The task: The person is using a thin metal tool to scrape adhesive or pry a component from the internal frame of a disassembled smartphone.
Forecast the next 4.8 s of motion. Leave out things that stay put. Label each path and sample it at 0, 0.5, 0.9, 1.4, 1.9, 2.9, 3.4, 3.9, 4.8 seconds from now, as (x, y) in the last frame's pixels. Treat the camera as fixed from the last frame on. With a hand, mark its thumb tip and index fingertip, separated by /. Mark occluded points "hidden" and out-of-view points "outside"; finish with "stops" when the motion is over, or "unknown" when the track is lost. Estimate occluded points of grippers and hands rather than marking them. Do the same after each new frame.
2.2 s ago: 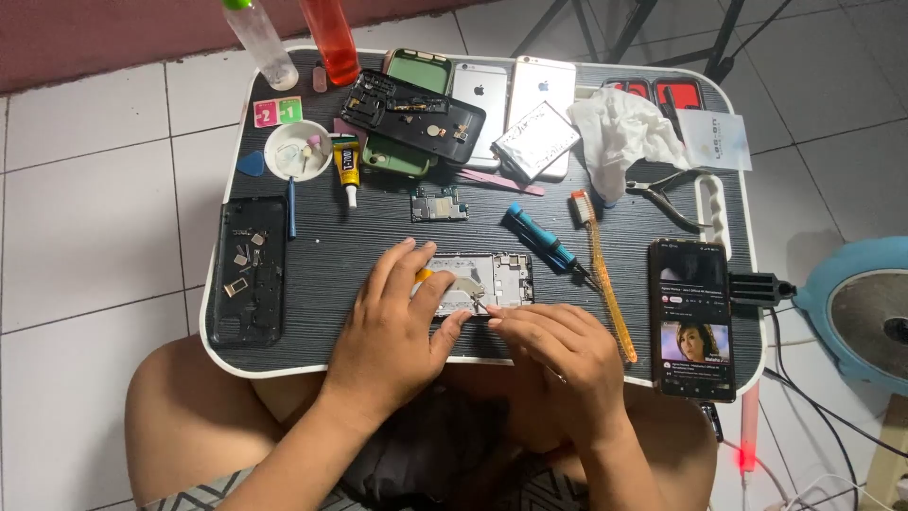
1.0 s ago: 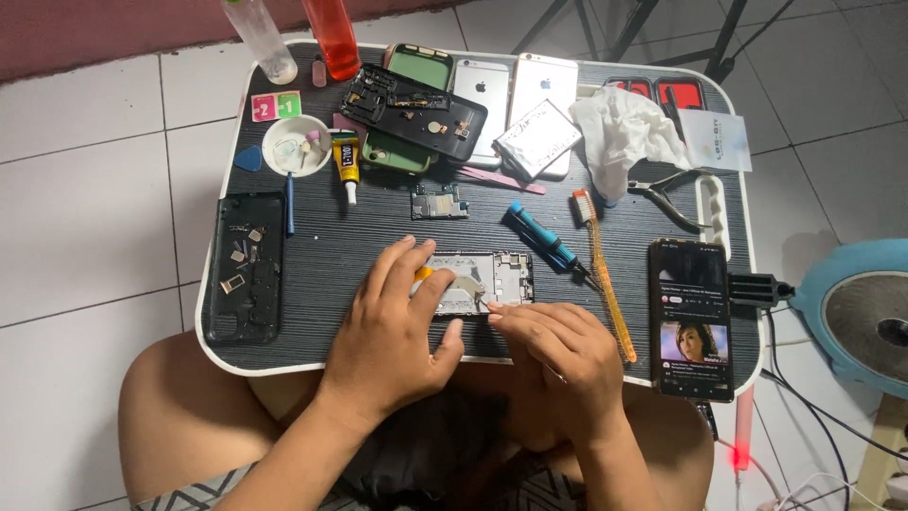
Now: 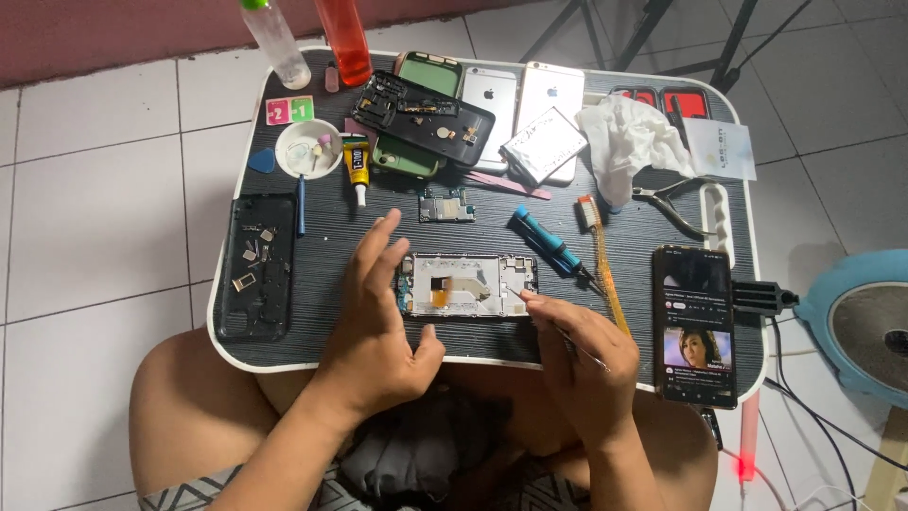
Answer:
thin metal pry tool: (559, 329) (554, 332) (550, 332) (545, 337) (560, 381) (457, 360) (455, 361) (457, 351) (470, 331)
left hand: (426, 330)/(407, 247) (403, 316)/(406, 244) (412, 316)/(421, 252) (439, 328)/(427, 255) (411, 348)/(396, 303) (397, 359)/(402, 311) (399, 356)/(405, 312) (398, 356)/(404, 312) (391, 352)/(404, 312)
right hand: (538, 313)/(531, 309) (531, 315)/(525, 309) (530, 316)/(521, 309) (525, 322)/(518, 319) (562, 354)/(650, 277) (449, 356)/(436, 345) (446, 354)/(434, 340) (447, 341)/(436, 332) (451, 325)/(440, 318)

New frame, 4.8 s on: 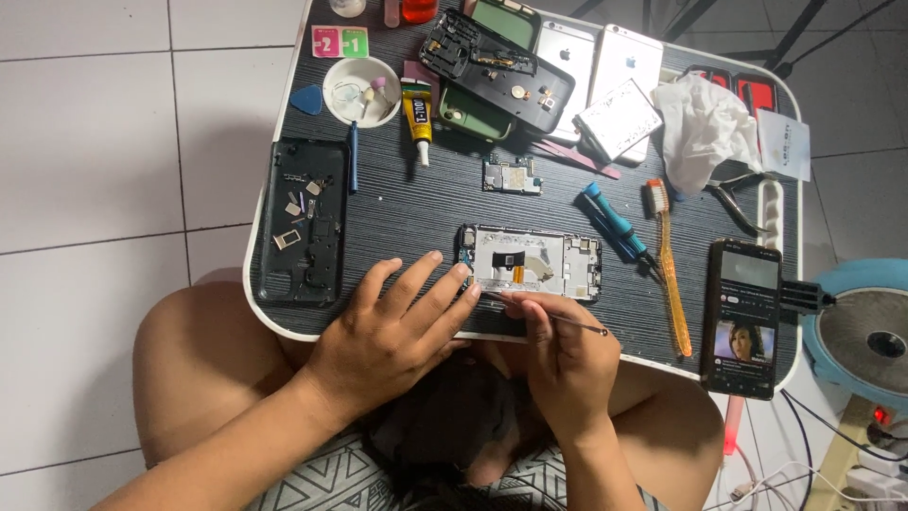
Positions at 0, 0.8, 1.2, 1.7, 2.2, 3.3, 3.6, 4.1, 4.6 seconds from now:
thin metal pry tool: (550, 314) (584, 310) (616, 311) (598, 329) (595, 324) (620, 333) (617, 329) (636, 333) (643, 324)
left hand: (462, 329)/(475, 287) (466, 334)/(475, 288) (464, 335)/(478, 286) (524, 338)/(521, 296) (510, 340)/(518, 295) (529, 355)/(537, 303) (533, 350)/(544, 303) (508, 347)/(542, 301) (560, 372)/(553, 320)
right hand: (531, 306)/(514, 296) (568, 297)/(542, 301) (609, 300)/(584, 299) (567, 321)/(568, 313) (565, 315)/(565, 304) (600, 321)/(592, 314) (592, 320)/(589, 309) (614, 315)/(603, 308) (627, 328)/(586, 317)

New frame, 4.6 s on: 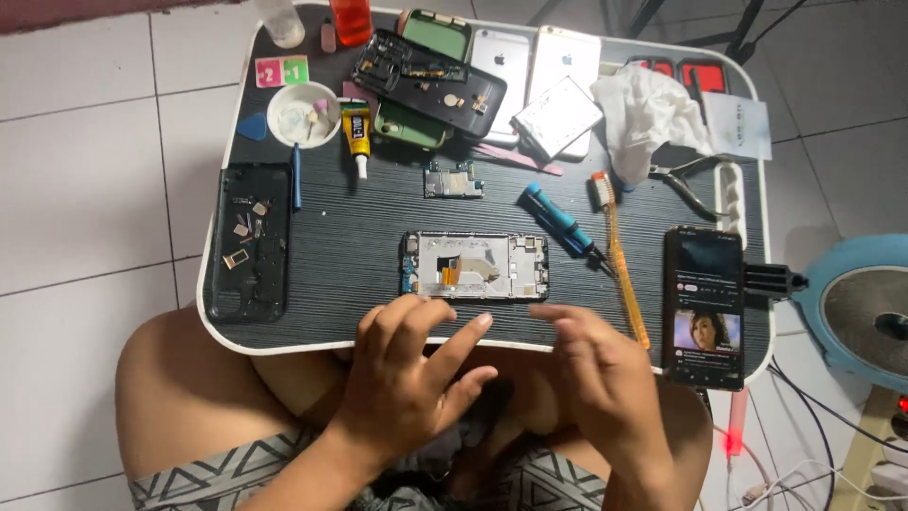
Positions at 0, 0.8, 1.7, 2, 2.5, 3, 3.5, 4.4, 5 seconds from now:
thin metal pry tool: (579, 319) (586, 302) (578, 358) (603, 354) (614, 333) (553, 323) (551, 319) stops
left hand: (493, 372)/(482, 320) (485, 313)/(471, 244) (491, 300)/(484, 230) (551, 315)/(549, 308) (486, 299)/(526, 283) (479, 316)/(458, 197) (477, 308)/(455, 188) stops
right hand: (566, 325)/(533, 316) (561, 301)/(550, 284) (573, 340)/(554, 303) (592, 359)/(580, 352) (580, 328)/(581, 324) (526, 310)/(539, 322) (529, 311)/(544, 325) (533, 306)/(528, 305) (533, 305)/(533, 308)

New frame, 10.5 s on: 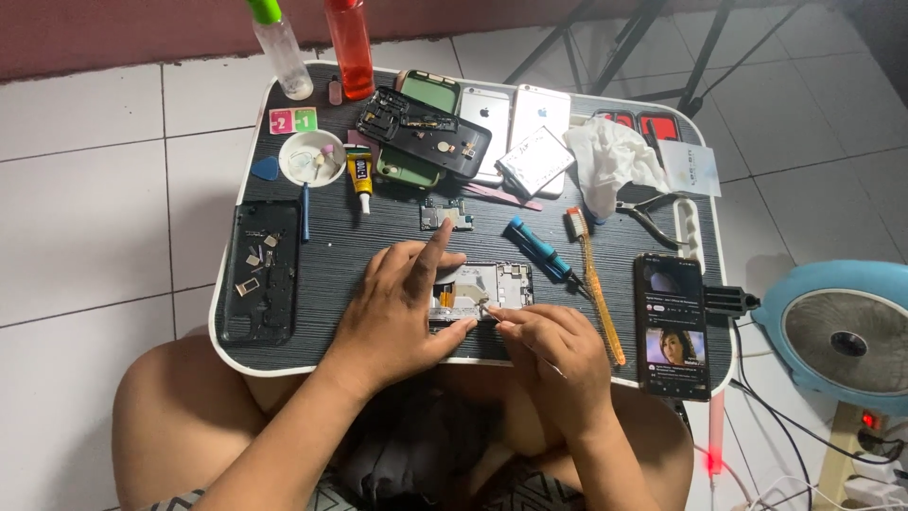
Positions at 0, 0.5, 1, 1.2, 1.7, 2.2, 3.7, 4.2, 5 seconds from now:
left hand: (466, 327)/(445, 224) (465, 327)/(446, 224) (466, 326)/(445, 224) (467, 328)/(443, 224) (466, 327)/(445, 224) (466, 326)/(445, 223) (466, 327)/(443, 223) (461, 326)/(439, 222) (463, 321)/(428, 211)
right hand: (504, 327)/(501, 326) (509, 327)/(495, 316) (505, 330)/(489, 321) (508, 328)/(495, 323) (505, 327)/(494, 321) (506, 325)/(497, 321) (512, 324)/(500, 317) (508, 321)/(492, 314) (520, 314)/(507, 309)

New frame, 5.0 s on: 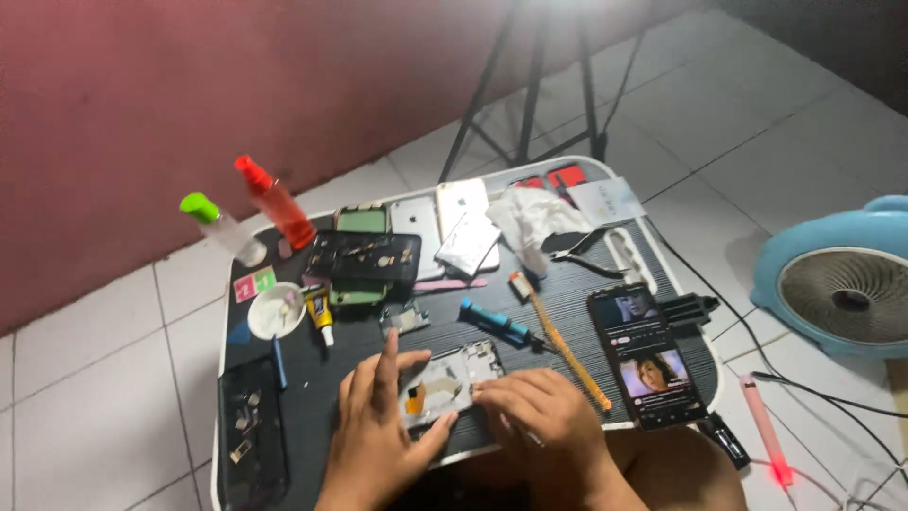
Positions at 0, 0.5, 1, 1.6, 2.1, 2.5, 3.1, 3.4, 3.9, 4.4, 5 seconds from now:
thin metal pry tool: (508, 416) (503, 423) (497, 422) (500, 420) (497, 420) (495, 423) (503, 419) (498, 420) (496, 423) stops
right hand: (493, 402)/(479, 400) (490, 408)/(479, 408) (482, 413)/(479, 415) (481, 411)/(475, 404) (479, 412)/(473, 403) (478, 412)/(481, 413) (486, 407)/(481, 410) (481, 407)/(473, 400) (477, 415)/(479, 418) stops

